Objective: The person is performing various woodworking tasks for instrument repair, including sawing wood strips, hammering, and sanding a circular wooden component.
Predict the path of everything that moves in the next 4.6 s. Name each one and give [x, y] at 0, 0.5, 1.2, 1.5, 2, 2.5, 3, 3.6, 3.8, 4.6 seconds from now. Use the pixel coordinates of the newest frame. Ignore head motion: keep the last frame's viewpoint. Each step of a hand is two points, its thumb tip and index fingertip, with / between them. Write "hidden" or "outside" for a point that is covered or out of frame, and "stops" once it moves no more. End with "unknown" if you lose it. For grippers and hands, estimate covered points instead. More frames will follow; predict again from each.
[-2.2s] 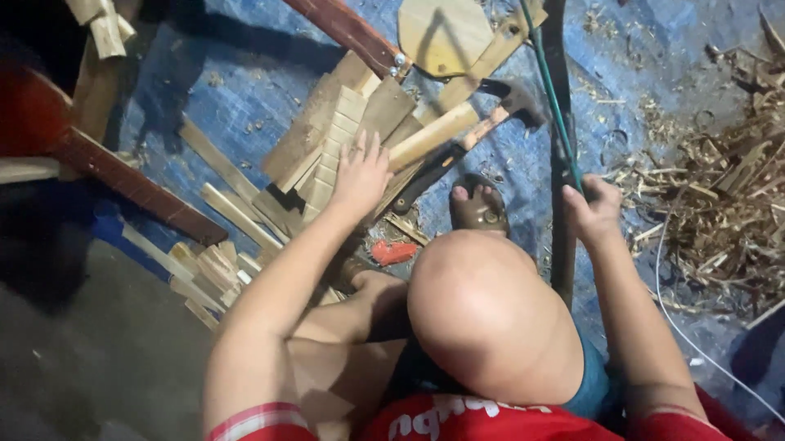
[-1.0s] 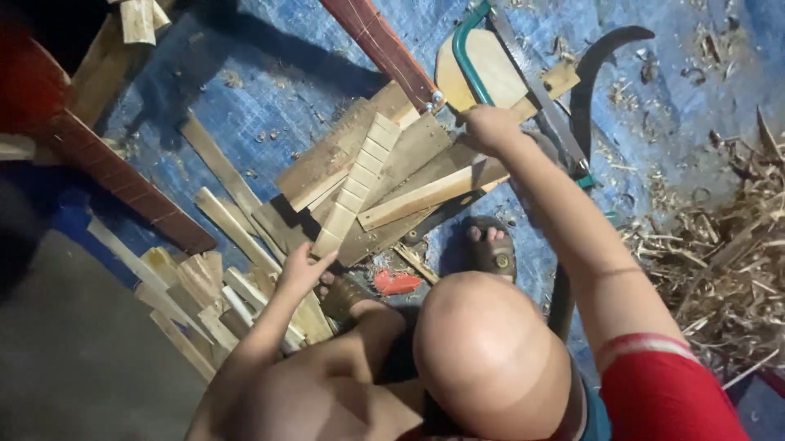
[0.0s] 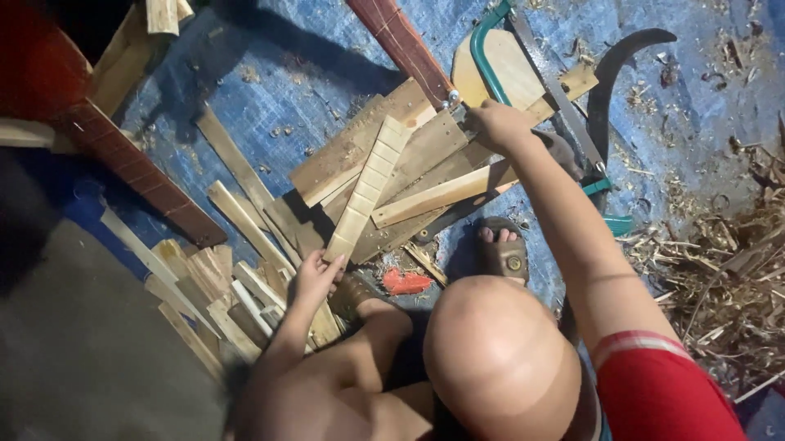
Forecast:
pale grooved wooden fretboard strip: [367, 191] [367, 193] [391, 205] [399, 206] [397, 209] [397, 214] [394, 208] [395, 212] stops
small piece of sandpaper: hidden [476, 126] [458, 147] [416, 166] [409, 163] [384, 231] [385, 212] [400, 184] [392, 211] [394, 210]
left hand: [341, 258]/[330, 255] [339, 259]/[332, 256] [351, 268]/[349, 258] [364, 277]/[358, 259] [367, 271]/[372, 275] [372, 272]/[377, 276] [366, 259]/[374, 266] [361, 266]/[372, 270] [360, 267]/[371, 275] [366, 272]/[376, 276]
right hand: [479, 137]/[470, 122] [481, 119]/[480, 112] [475, 148]/[470, 130] [431, 196]/[423, 151] [423, 191]/[421, 174] [402, 233]/[398, 232] [401, 237]/[387, 217] [418, 198]/[400, 184] [413, 229]/[390, 212] [414, 223]/[400, 216]

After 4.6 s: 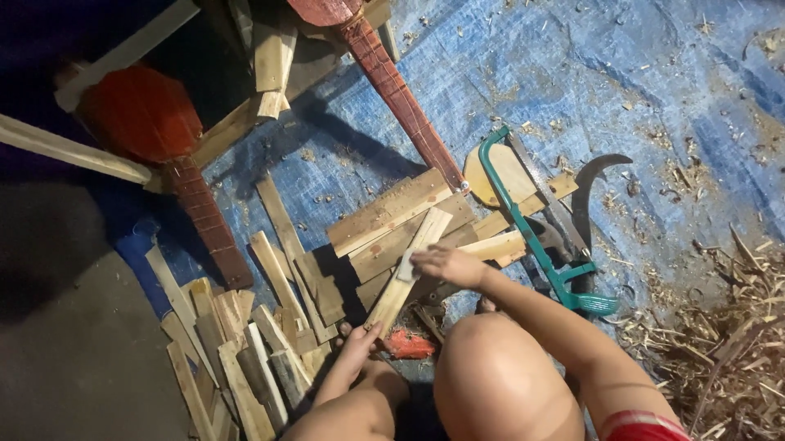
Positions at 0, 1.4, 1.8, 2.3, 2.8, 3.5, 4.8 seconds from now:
pale grooved wooden fretboard strip: [406, 273] [402, 265] [402, 263] [402, 262] [405, 261] [392, 251] [403, 243]
small piece of sandpaper: [410, 263] [426, 225] [396, 261] [422, 222] [412, 235] [558, 179] hidden
left hand: [378, 323]/[386, 332] [373, 319]/[367, 309] [373, 317]/[366, 310] [373, 315]/[368, 312] [377, 319]/[374, 316] [345, 303]/[352, 307] [363, 308]/[361, 313]
right hand: [426, 276]/[414, 269] [442, 235]/[428, 217] [413, 281]/[400, 266] [439, 233]/[425, 224] [429, 249]/[414, 238] [548, 214]/[544, 197] [507, 201]/[509, 186]

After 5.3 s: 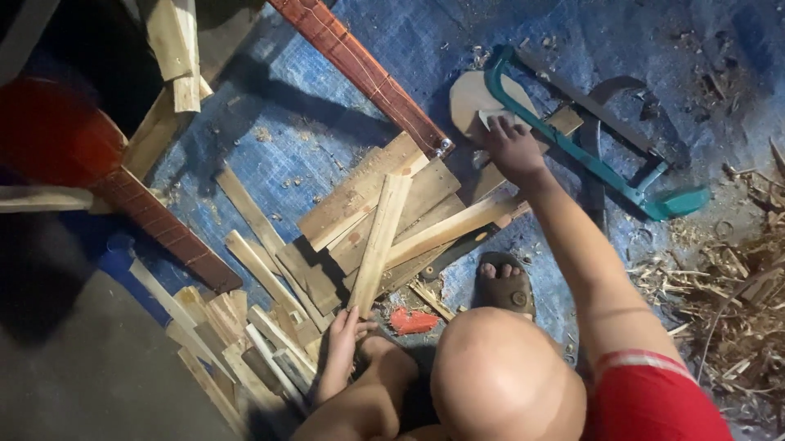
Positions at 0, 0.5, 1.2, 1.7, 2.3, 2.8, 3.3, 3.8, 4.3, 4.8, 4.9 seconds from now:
pale grooved wooden fretboard strip: [379, 245] [357, 240] stops
small piece of sandpaper: [493, 121] [542, 165] [418, 181] [362, 215] [359, 225] [349, 205] [420, 176] [401, 203] [393, 195] stops
round yellowish wooden disc: [491, 108] [491, 155] [380, 237] [371, 244] [374, 243] [373, 246] [380, 232] [379, 242] [360, 243] stops
left hand: [355, 310]/[363, 308] [348, 302]/[333, 310] [366, 254]/[365, 257] [370, 253]/[365, 259] [369, 244]/[368, 247] [365, 252]/[365, 252] [372, 254]/[364, 256] [376, 264]/[369, 265] [325, 271]/[321, 262] [339, 270]/[337, 258] [340, 268]/[337, 253]
right hand: [493, 147]/[482, 126] [542, 149]/[538, 157] [405, 195]/[415, 164] [372, 236]/[362, 225] [372, 245]/[358, 229] [362, 242]/[348, 226] [417, 200]/[412, 189] [409, 216]/[389, 206] [402, 198]/[403, 202] [387, 195]/[391, 198] [391, 198]/[391, 196]

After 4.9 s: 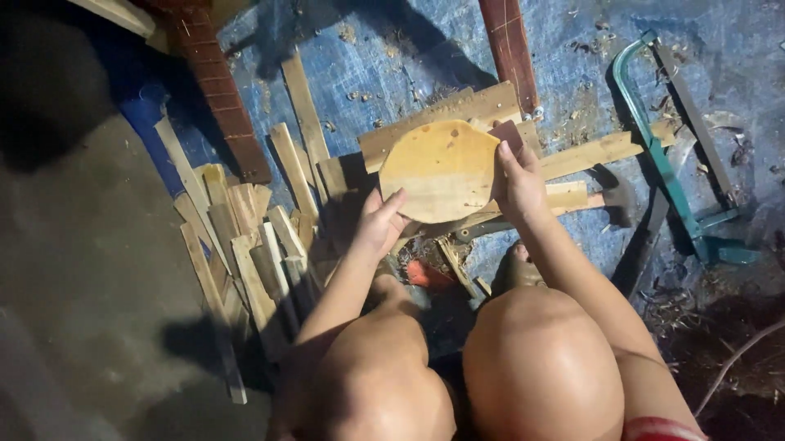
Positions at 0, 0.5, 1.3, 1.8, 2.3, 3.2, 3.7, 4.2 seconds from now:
small piece of sandpaper: [507, 136] [492, 134] [488, 137] [432, 185] [438, 189] [519, 134] [477, 142] [444, 172]
round yellowish wooden disc: [440, 172] [444, 174] [453, 181] [455, 184] [454, 185] [427, 176] [441, 186] [433, 193]
left hand: [403, 189]/[401, 175] [426, 197]/[417, 180] [431, 206]/[429, 188] [429, 205]/[428, 198] [438, 208]/[438, 191] [406, 193]/[397, 187] [425, 203]/[418, 187] [423, 206]/[414, 188]
right hand: [502, 139]/[499, 139] [492, 146]/[488, 131] [495, 155]/[485, 137] [439, 204]/[422, 194] [459, 206]/[437, 192] [516, 143]/[524, 136] [476, 149]/[471, 146] [448, 180]/[434, 157]

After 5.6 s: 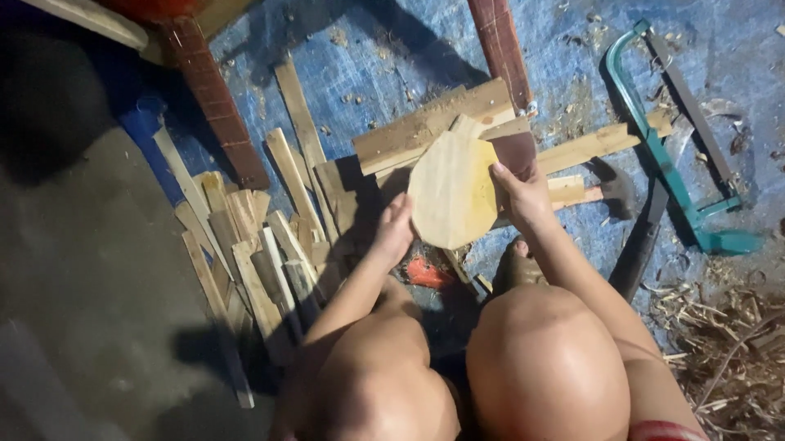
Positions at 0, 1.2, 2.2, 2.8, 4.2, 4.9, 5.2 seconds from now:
small piece of sandpaper: [515, 153] [498, 161] [478, 169] [500, 170] [441, 185] [439, 182] [469, 164]
round yellowish wooden disc: [454, 190] [449, 195] [433, 184] [441, 180] [450, 203] [445, 206] [450, 194]
left hand: [407, 196]/[412, 190] [425, 206]/[420, 196] [406, 199]/[401, 188] [425, 198]/[388, 175] [447, 203]/[437, 192] [443, 202]/[439, 187] [452, 199]/[442, 187]
right hand: [493, 162]/[506, 154] [492, 173]/[487, 183] [480, 185]/[474, 161] [470, 181]/[481, 177] [454, 187]/[439, 183] [455, 198]/[441, 187] [482, 180]/[465, 172]

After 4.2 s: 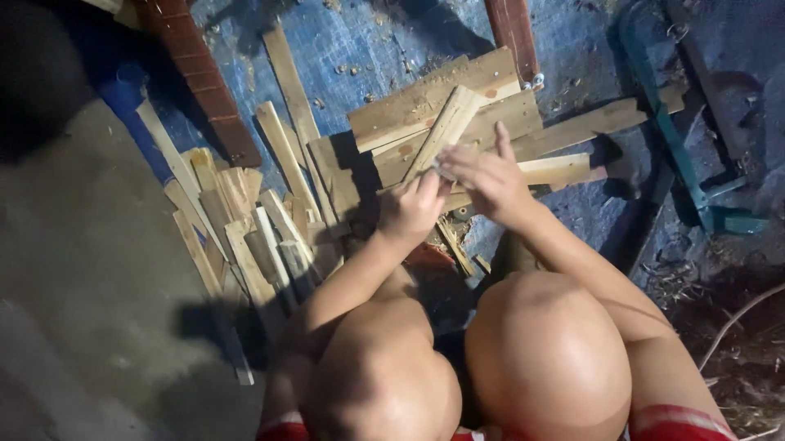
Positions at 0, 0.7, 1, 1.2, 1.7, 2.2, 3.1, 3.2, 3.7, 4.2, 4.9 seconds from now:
small piece of sandpaper: [443, 168] [441, 164] [473, 145] [445, 165] [463, 160] [450, 164] [452, 171] [479, 155] [452, 186] [455, 187] [468, 161]
round yellowish wooden disc: [451, 186] [446, 189] [452, 178] [448, 185] [451, 188] [444, 184] [450, 190] [454, 187] [449, 197] [453, 202] [452, 189]
left hand: [448, 186]/[438, 174] [444, 185]/[440, 169] [453, 183]/[444, 170] [448, 178]/[441, 172] [454, 189]/[441, 188] [450, 186]/[434, 181] [444, 194]/[435, 186] [445, 193]/[437, 188] [442, 195]/[436, 198] [449, 197]/[444, 193] [442, 191]/[437, 185]
right hand: [456, 170]/[440, 165] [457, 182]/[443, 169] [487, 163]/[469, 153] [465, 183]/[447, 168] [476, 170]/[459, 166] [465, 174]/[455, 168] [470, 182]/[457, 171] [484, 164]/[475, 161] [473, 196]/[459, 186] [472, 194]/[465, 190] [485, 175]/[471, 165]

